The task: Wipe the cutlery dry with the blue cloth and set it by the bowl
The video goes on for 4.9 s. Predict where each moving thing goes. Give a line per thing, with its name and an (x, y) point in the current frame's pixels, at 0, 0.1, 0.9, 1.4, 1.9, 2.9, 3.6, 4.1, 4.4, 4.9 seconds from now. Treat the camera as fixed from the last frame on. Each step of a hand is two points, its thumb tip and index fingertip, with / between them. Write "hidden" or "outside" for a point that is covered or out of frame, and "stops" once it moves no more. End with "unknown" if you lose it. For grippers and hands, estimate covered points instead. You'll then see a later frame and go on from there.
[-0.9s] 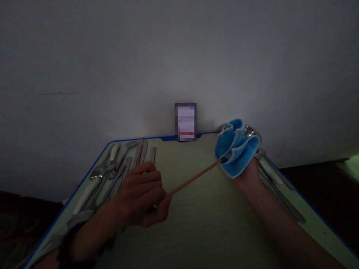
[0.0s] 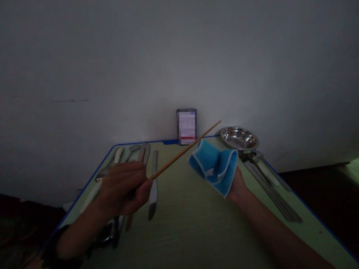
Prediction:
blue cloth: (214, 166) (213, 167) (183, 187) (183, 187) (183, 187) (183, 187) (183, 187) (183, 187) (180, 184) (196, 173)
wooden chopstick: (178, 156) (179, 158) (207, 171) (246, 190) (258, 184) hidden (256, 184) stops
wooden chopstick: (137, 181) (137, 181) (137, 181) (137, 181) (137, 181) (137, 181) (137, 181) (138, 181) (138, 182) (149, 177)
left hand: (149, 180)/(143, 196) (151, 181)/(144, 198) (189, 204)/(180, 211) (194, 205)/(199, 203) (193, 204)/(199, 202) (192, 202)/(198, 197) (138, 162)/(132, 165) unknown

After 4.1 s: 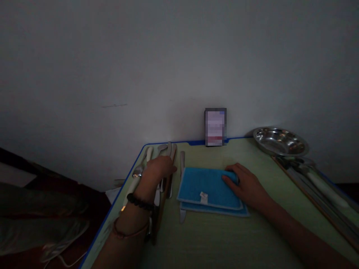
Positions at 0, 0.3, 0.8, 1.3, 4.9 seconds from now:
blue cloth: (210, 190) (212, 188) (231, 179) (239, 180) (253, 134)
wooden chopstick: (170, 181) (171, 182) (188, 182) (194, 199) (232, 164)
right hand: (226, 177)/(225, 172) (229, 174)/(229, 173) (252, 163)/(250, 161) (247, 177)/(250, 175) (246, 122)/(233, 125)

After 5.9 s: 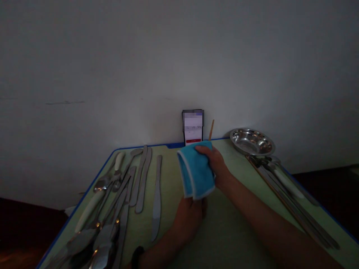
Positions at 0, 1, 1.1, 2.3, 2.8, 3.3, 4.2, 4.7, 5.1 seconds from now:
blue cloth: (196, 169) (205, 178) (205, 180) (187, 166) (192, 159) (196, 154) (245, 135) (240, 136) (235, 138)
wooden chopstick: (205, 166) (195, 161) (196, 161) (200, 158) (218, 161) (204, 161) (224, 162) (216, 163) (222, 162)
left hand: (204, 187)/(204, 205) (197, 180)/(199, 191) (197, 179)/(199, 191) (198, 182)/(202, 195) (208, 187)/(208, 204) (202, 181)/(203, 197) (210, 189)/(208, 210) (211, 188)/(212, 197) (211, 191)/(220, 204)
right hand: (199, 147)/(196, 146) (207, 142)/(192, 141) (204, 147)/(191, 141) (195, 147)/(188, 151) unknown

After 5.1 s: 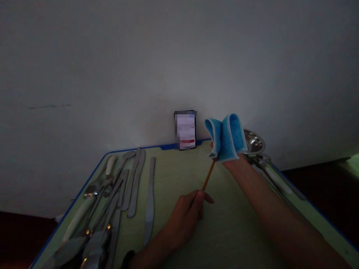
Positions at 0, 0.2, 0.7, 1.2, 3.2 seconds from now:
blue cloth: (225, 138) (229, 137) (220, 143) (220, 143) (227, 141)
left hand: (203, 192)/(212, 205) (204, 193)/(211, 201) (205, 193)/(209, 192) (204, 193)/(212, 200) (210, 198)/(207, 221)
right hand: (229, 123)/(215, 123) (232, 123)/(217, 121) (224, 128)/(212, 130) (221, 127)/(212, 136) (230, 127)/(222, 134)

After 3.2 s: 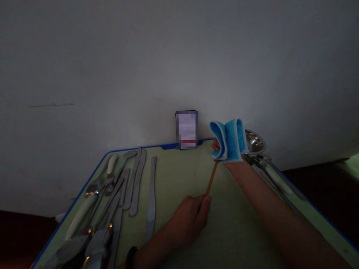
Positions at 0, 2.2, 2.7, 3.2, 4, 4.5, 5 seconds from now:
blue cloth: (229, 140) (240, 137) hidden hidden (231, 142) (230, 143) (229, 146)
wooden chopstick: (216, 164) (222, 165) (212, 165) (207, 166) (214, 165) stops
left hand: (212, 197)/(208, 219) (212, 201)/(209, 227) (208, 196)/(207, 223) (207, 192)/(205, 219) (208, 195)/(203, 224) (210, 196)/(206, 221) (211, 199)/(206, 226)
right hand: (232, 126)/(224, 134) (240, 123)/(233, 132) unknown

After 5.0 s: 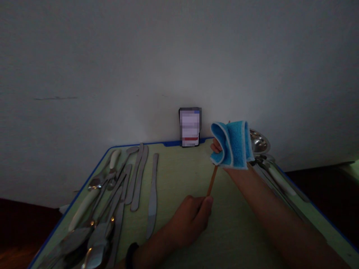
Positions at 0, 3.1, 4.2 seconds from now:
blue cloth: (232, 145) hidden (212, 220)
wooden chopstick: (217, 167) hidden (185, 180)
left hand: (213, 198)/(207, 225) (167, 147)/(172, 146) (163, 148)/(164, 155)

